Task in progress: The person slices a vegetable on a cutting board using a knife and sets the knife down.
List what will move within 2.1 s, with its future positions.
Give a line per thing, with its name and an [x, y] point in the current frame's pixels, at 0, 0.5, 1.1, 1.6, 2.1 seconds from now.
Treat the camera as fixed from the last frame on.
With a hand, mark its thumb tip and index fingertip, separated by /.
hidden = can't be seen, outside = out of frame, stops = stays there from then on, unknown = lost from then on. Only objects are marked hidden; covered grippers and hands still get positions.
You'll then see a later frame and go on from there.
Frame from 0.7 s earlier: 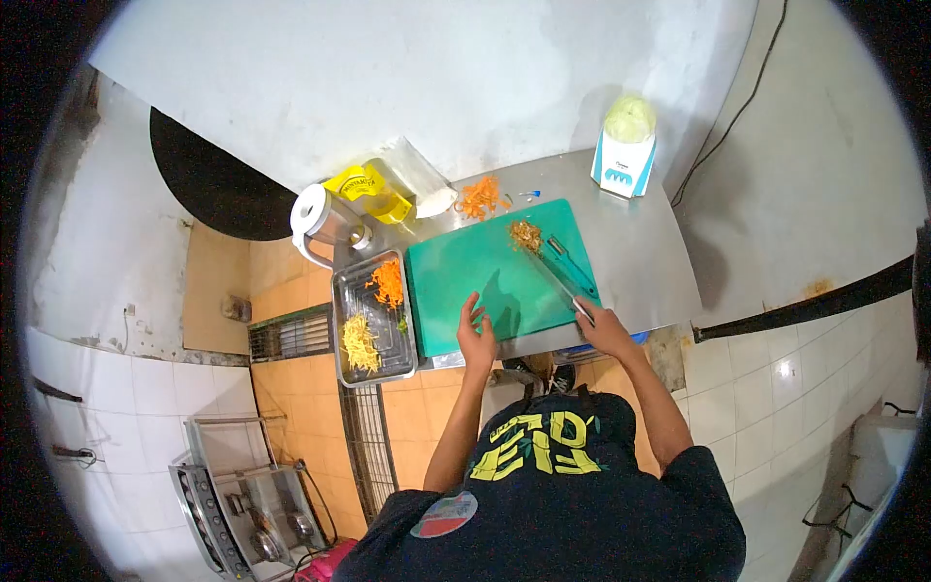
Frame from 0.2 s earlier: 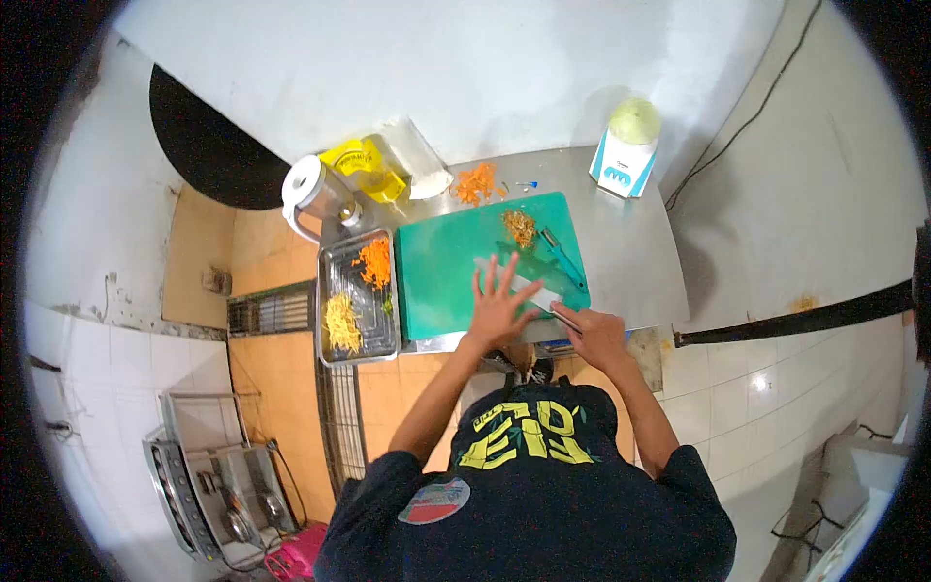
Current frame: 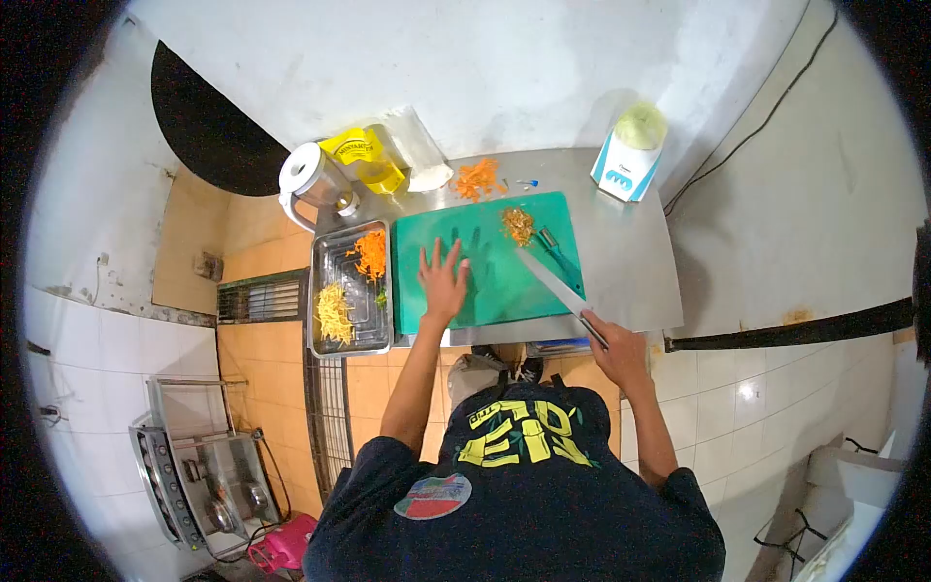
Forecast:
large steel chef's knife: [561, 292] [507, 274] [498, 254] [503, 263] [503, 263]
left hand: [467, 263]/[462, 246] [472, 320]/[473, 316] [440, 329]/[438, 314] [441, 322]/[445, 314] [395, 343]/[413, 353]
right hand: [589, 340]/[586, 313] [534, 309]/[534, 283] [518, 293]/[516, 273] [510, 360]/[509, 356] [501, 377]/[496, 366]

